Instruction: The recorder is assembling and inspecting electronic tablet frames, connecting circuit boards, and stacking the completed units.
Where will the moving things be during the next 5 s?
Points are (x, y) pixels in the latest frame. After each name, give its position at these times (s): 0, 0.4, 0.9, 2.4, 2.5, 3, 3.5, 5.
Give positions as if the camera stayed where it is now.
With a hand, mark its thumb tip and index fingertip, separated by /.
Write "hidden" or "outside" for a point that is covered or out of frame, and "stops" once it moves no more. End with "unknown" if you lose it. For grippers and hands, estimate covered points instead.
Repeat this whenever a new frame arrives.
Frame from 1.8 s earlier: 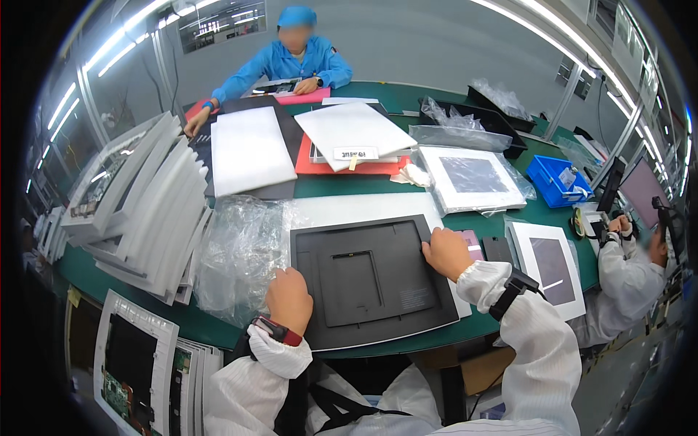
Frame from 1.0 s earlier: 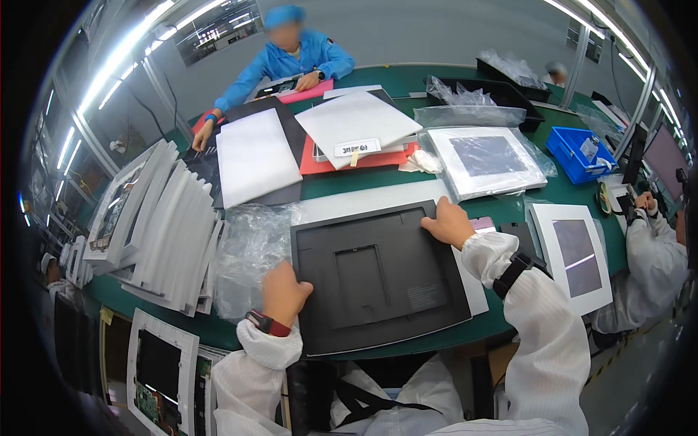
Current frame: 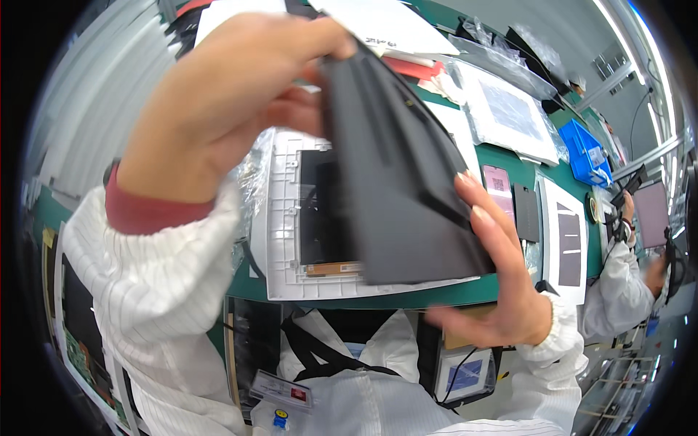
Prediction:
black plastic tablet back cover: (401, 174) (504, 145) (498, 120) (385, 93) (354, 141) (395, 173) (365, 173) (357, 187)
white tablet frame with screen and circuit boards: (327, 223) (327, 223) (327, 223) (364, 225) (370, 225) (390, 251) (326, 292) (352, 258)
left hand: (355, 45)/(353, 57) outside/(406, 28) (390, 16)/(387, 42) (271, 258)/(276, 263) (281, 271)/(290, 275) (295, 299)/(306, 289) (343, 316)/(319, 301) (353, 347)/(352, 330)
right hand: (438, 302)/(476, 197) (512, 255)/(512, 208) (526, 239)/(523, 188) (521, 107)/(525, 85) (501, 111)/(503, 99) (483, 102)/(486, 80) (415, 82)/(400, 71) (363, 273)/(363, 259)

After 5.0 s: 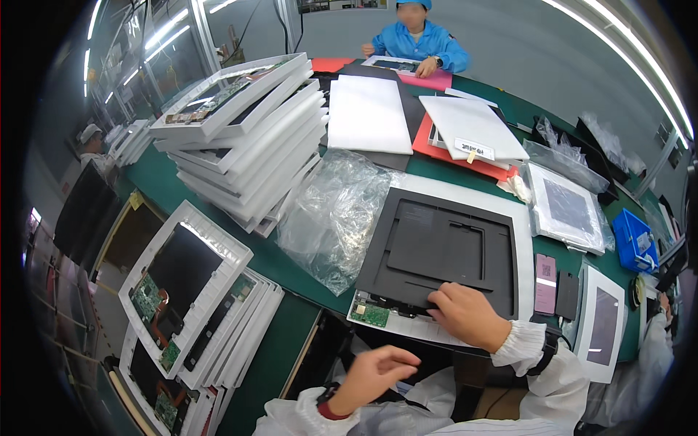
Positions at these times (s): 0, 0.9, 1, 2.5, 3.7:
black plastic tablet back cover: (445, 253) (449, 215) (450, 214) (454, 234) (453, 254)
left hand: (411, 366)/(414, 355) (372, 205)/(374, 195) (374, 206)/(377, 197) (373, 206)/(381, 203) (374, 256)/(383, 233)
right hand: (434, 314)/(437, 303) (475, 233)/(477, 221) (475, 232)/(478, 221) (474, 254)/(474, 241) (385, 286)/(384, 277)

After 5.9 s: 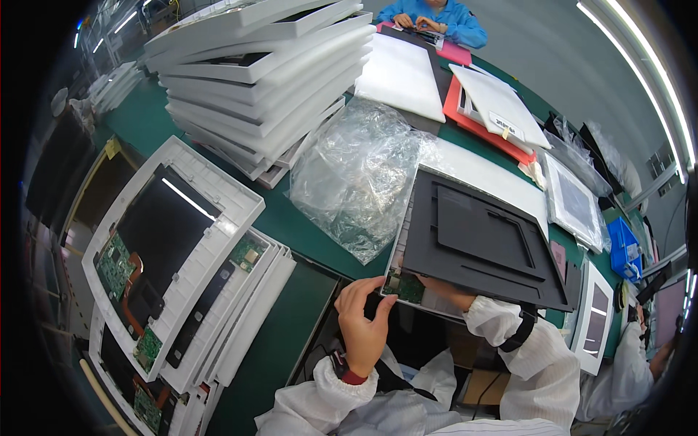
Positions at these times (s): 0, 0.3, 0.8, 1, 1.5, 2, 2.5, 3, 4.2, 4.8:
white tablet frame with screen and circuit boards: (420, 278) (415, 283) (410, 277) (409, 278) (413, 273) (408, 270) (413, 254) (414, 251) hidden (405, 218)
left hand: (390, 298)/(379, 283) (389, 297)/(374, 287) (391, 295)/(375, 285) (392, 294)/(377, 286) (394, 293)/(378, 286) (391, 295)/(374, 289) (395, 304)/(375, 302) (396, 302)/(372, 302) (391, 270)/(397, 262) (411, 276)/(415, 263)
right hand: (407, 269)/(407, 266) (402, 263)/(406, 262) (400, 259)/(405, 256) (400, 262)/(404, 258) (399, 258)/(408, 257) (398, 265)/(407, 260) (403, 270)/(404, 266) (407, 275)/(405, 274) (494, 320)/(516, 291) (504, 326)/(508, 308)

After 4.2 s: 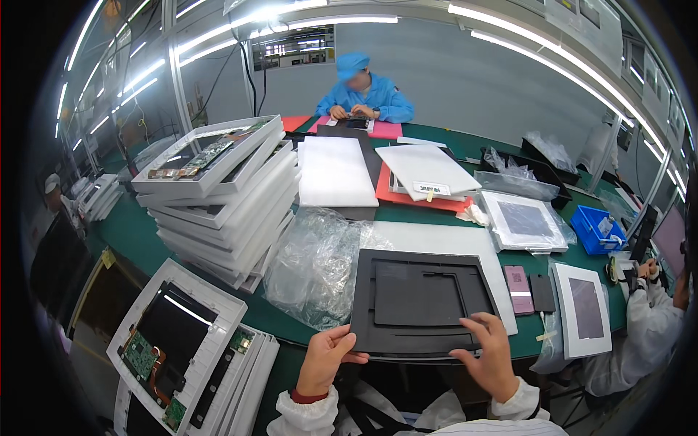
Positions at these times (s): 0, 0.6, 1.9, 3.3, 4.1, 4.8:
black plastic tablet back cover: (422, 301) (421, 290) (444, 301) (421, 303) stops
left hand: (355, 334)/(361, 327) (369, 334)/(376, 324) (368, 332)/(366, 317) (336, 327)/(331, 316) (340, 324)/(326, 313) (338, 322)/(324, 306)
right hand: (457, 352)/(468, 323) (477, 354)/(472, 338) (490, 365)/(477, 349) (423, 367)/(425, 359) (459, 322)/(472, 302) (467, 319)/(479, 314)

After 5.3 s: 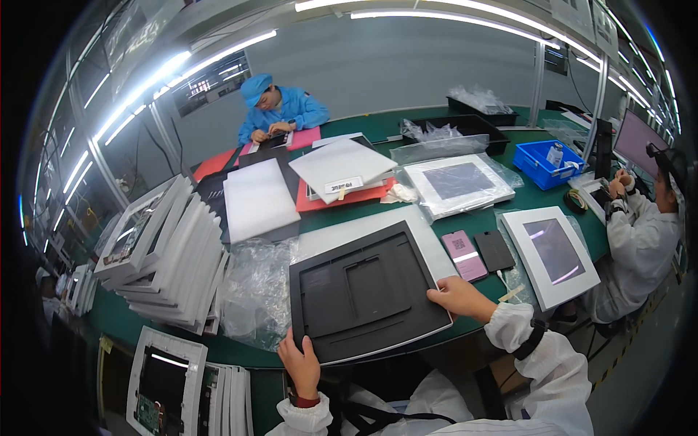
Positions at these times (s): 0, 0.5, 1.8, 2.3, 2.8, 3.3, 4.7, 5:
black plastic tablet back cover: (365, 292) (365, 293) (337, 280) (335, 280) (349, 277) (357, 309) (219, 302) (221, 307)
white tablet frame with screen and circuit boards: (382, 348) hidden (362, 307) stops
left hand: (306, 339)/(292, 327) (400, 347)/(393, 335) (367, 348)/(342, 353) (365, 340)/(347, 352) (379, 341)/(350, 341) (407, 357)/(390, 349) (211, 360)/(193, 345) (204, 364)/(190, 356)
right hand: (429, 294)/(436, 299) (433, 281)/(427, 294) (444, 323)/(443, 310) (446, 328)/(443, 316) (447, 324)/(445, 315) (442, 326)/(441, 305) (401, 282)/(396, 283) (401, 311)/(397, 305)

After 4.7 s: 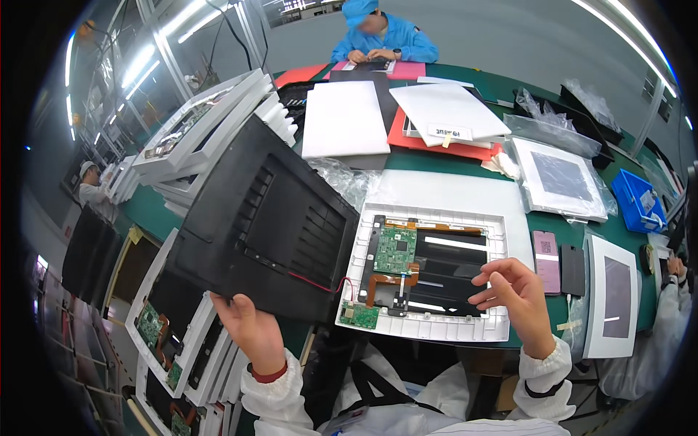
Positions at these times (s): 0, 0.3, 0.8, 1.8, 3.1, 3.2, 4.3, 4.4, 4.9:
left hand: (239, 296)/(223, 268) (229, 294)/(216, 277) (389, 306)/(382, 299) (405, 300)/(396, 296) (404, 294)/(399, 293) (404, 294)/(400, 294) (404, 292)/(402, 294) (403, 291)/(401, 294) (404, 305)/(399, 291)
right hand: (494, 271)/(485, 268) (474, 300)/(472, 290) (465, 314)/(464, 307) (417, 279)/(416, 273) stops

